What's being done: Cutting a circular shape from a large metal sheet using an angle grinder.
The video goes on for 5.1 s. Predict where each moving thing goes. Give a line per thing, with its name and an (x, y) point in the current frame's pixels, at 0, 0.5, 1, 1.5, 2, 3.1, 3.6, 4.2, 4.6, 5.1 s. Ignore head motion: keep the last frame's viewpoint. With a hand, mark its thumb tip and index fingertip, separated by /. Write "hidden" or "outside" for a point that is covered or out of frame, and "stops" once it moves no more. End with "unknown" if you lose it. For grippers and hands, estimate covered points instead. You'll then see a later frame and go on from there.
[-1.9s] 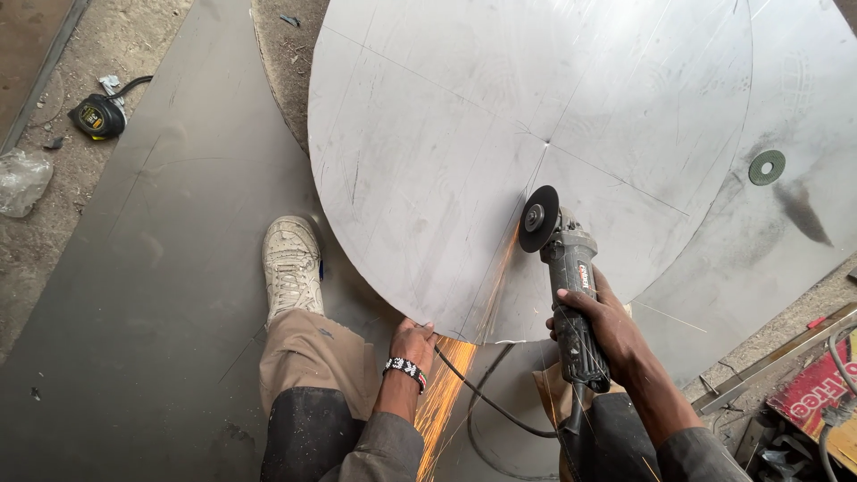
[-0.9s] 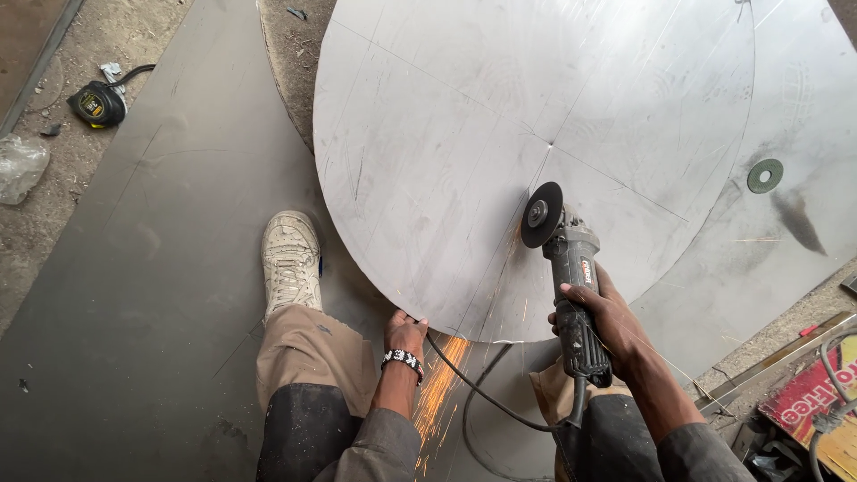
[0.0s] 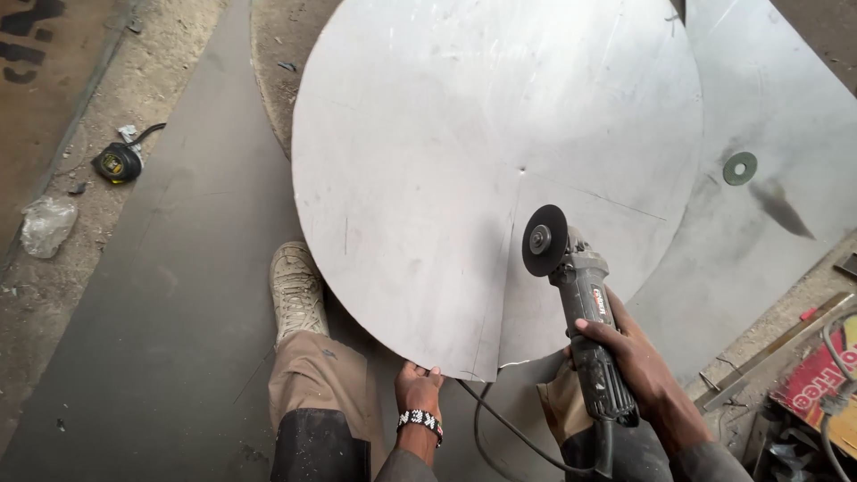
gray corded angle grinder: (585, 308) (579, 316) (567, 300) (558, 297) (553, 298) (553, 275) (543, 293) (548, 285) (546, 278) (550, 268)
right hand: (581, 323)/(584, 286) (575, 330)/(583, 290) (559, 309)/(569, 273) (551, 303)/(559, 272) (544, 306)/(553, 275) (542, 285)/(551, 251) (534, 301)/(542, 273) (536, 292)/(550, 259) (537, 287)/(544, 256) (540, 275)/(546, 248)

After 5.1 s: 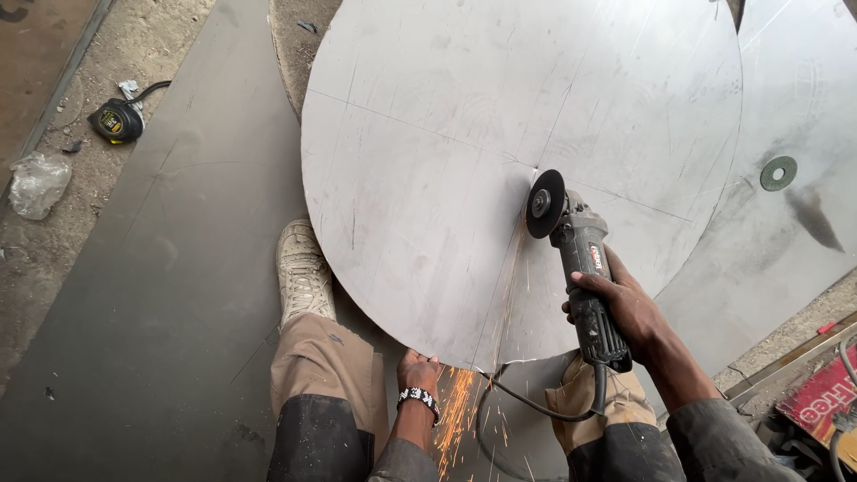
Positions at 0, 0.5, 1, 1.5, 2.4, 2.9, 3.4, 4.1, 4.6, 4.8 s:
gray corded angle grinder: (584, 266) (577, 274) (583, 267) (583, 263) (586, 250) (583, 255) (581, 255) (665, 399) (639, 432) (633, 425)
circular metal sheet: (532, 167) (530, 165) (531, 168) (531, 167) (530, 165) (532, 167) (533, 166) (558, 140) (607, 93) (609, 88)
left hand: (435, 365)/(432, 343) (435, 366)/(430, 339) (435, 366)/(431, 343) (435, 363)/(431, 349) (436, 364)/(432, 346) (437, 366)/(432, 342) (436, 367)/(431, 345) (452, 342)/(451, 352) (482, 292)/(484, 288) (483, 286)/(486, 288)
right hand: (575, 274)/(578, 244) (567, 282)/(574, 249) (571, 274)/(579, 242) (571, 271)/(577, 240) (575, 258)/(578, 228) (573, 262)/(577, 234) (569, 262)/(575, 230) (657, 394)/(649, 346) (647, 433)/(643, 387) (639, 430)/(635, 387)

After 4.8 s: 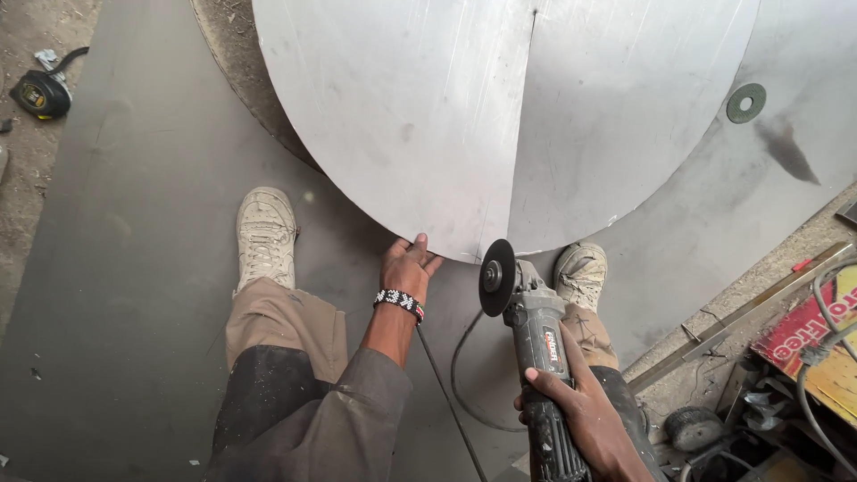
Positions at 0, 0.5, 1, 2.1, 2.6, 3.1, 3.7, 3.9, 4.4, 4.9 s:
gray corded angle grinder: (540, 353) (525, 362) (524, 360) (513, 357) (516, 351) (514, 347) (513, 341) (510, 344) stops
circular metal sheet: (529, 16) (515, 43) (516, 41) (522, 17) (522, 14) (521, 19) (522, 20) (523, 20) (521, 24) (521, 28)
right hand: (538, 356)/(550, 319) (525, 362)/(539, 329) (526, 361)/(543, 327) (511, 352)/(533, 318) (516, 345)/(541, 311) (511, 342)/(540, 310) (509, 335)/(539, 302) (505, 341)/(536, 308) stops

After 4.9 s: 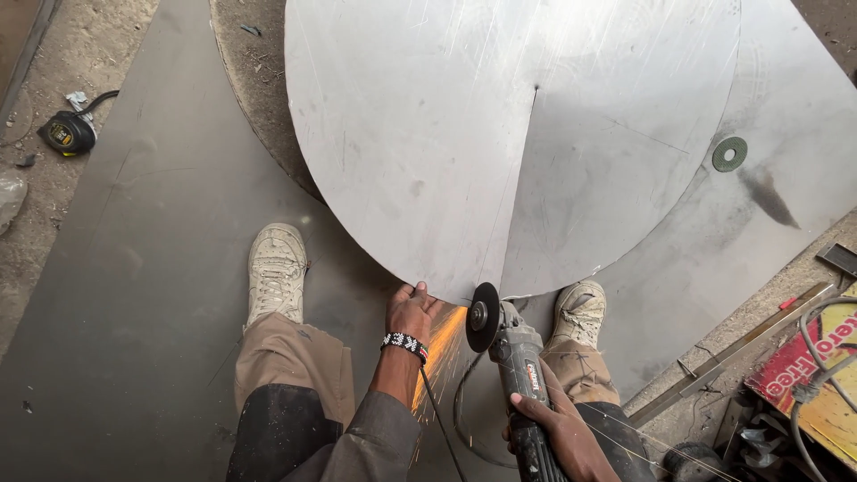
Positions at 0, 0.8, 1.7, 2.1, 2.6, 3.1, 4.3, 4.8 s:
gray corded angle grinder: (522, 386) (529, 383) (524, 409) (544, 404) (558, 401) (560, 397) (553, 390) (554, 382)
circular metal sheet: (530, 87) (532, 89) (519, 112) (531, 113) (536, 116) stops
left hand: (424, 285)/(427, 278) (424, 286)/(424, 280) (418, 303)/(412, 296) (423, 301)/(413, 292) (426, 300)/(422, 296) (423, 300)/(421, 297) (418, 300)/(413, 295) (421, 299)/(420, 297)
right hand: (518, 383)/(549, 346) (522, 381)/(555, 344) (517, 407)/(552, 364) (539, 414)/(567, 375) (553, 412)/(581, 373) (557, 409)/(582, 368) (551, 397)/(574, 364) (552, 390)/(575, 355)

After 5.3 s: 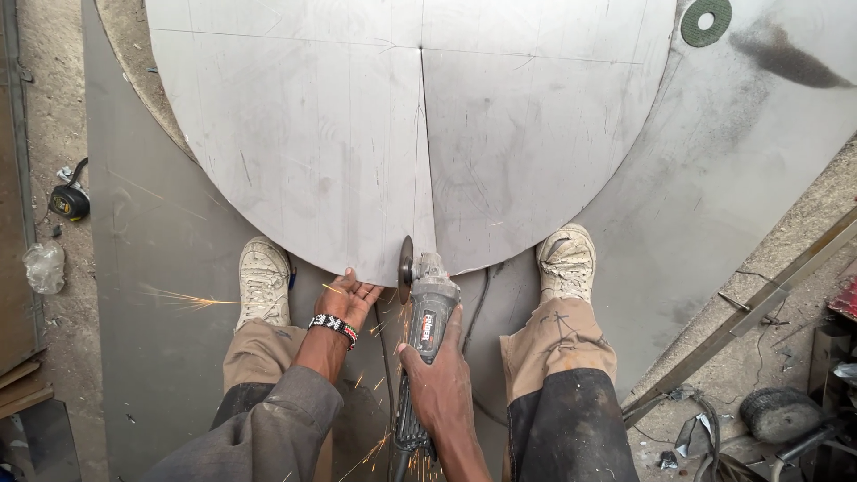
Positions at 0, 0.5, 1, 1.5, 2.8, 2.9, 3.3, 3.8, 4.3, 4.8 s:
gray corded angle grinder: (426, 335) (425, 332) (426, 329) (428, 326) (430, 316) (429, 313) (431, 317) (431, 309) stops
right hand: (407, 343)/(465, 304) (409, 341)/(465, 300) (409, 338)/(466, 300) (411, 334)/(467, 298) (413, 324)/(469, 287) (413, 323)/(469, 285) (416, 326)/(470, 289) (412, 318)/(470, 282) stops

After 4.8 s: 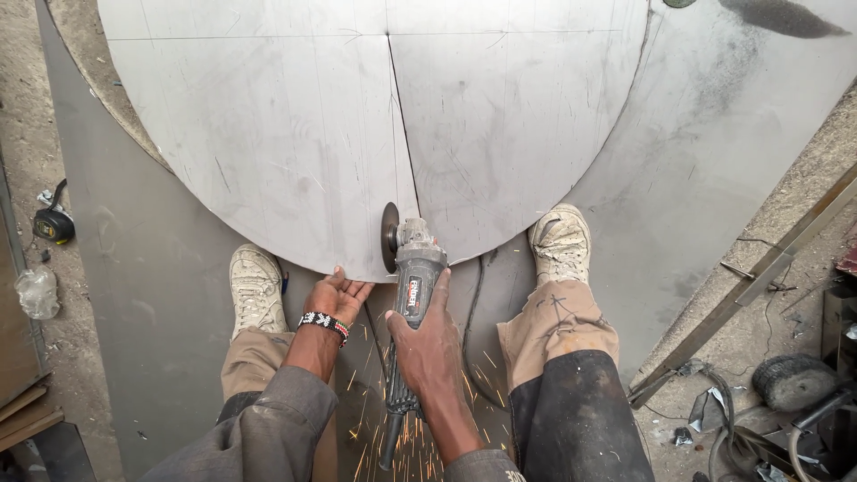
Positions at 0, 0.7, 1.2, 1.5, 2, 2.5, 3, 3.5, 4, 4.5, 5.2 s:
gray corded angle grinder: (414, 299) (413, 291) (413, 294) (415, 296) (413, 287) (413, 280) (413, 270) (414, 275) (413, 266) (416, 266) (417, 259)
right hand: (394, 311)/(452, 268) (396, 309)/(448, 262) (397, 311)/(448, 263) (395, 311)/(447, 266) (397, 305)/(449, 258) (398, 297)/(450, 251) (395, 292)/(448, 245) (398, 292)/(450, 247) (396, 286)/(448, 241) (400, 283)/(450, 238) (399, 276)/(451, 231)

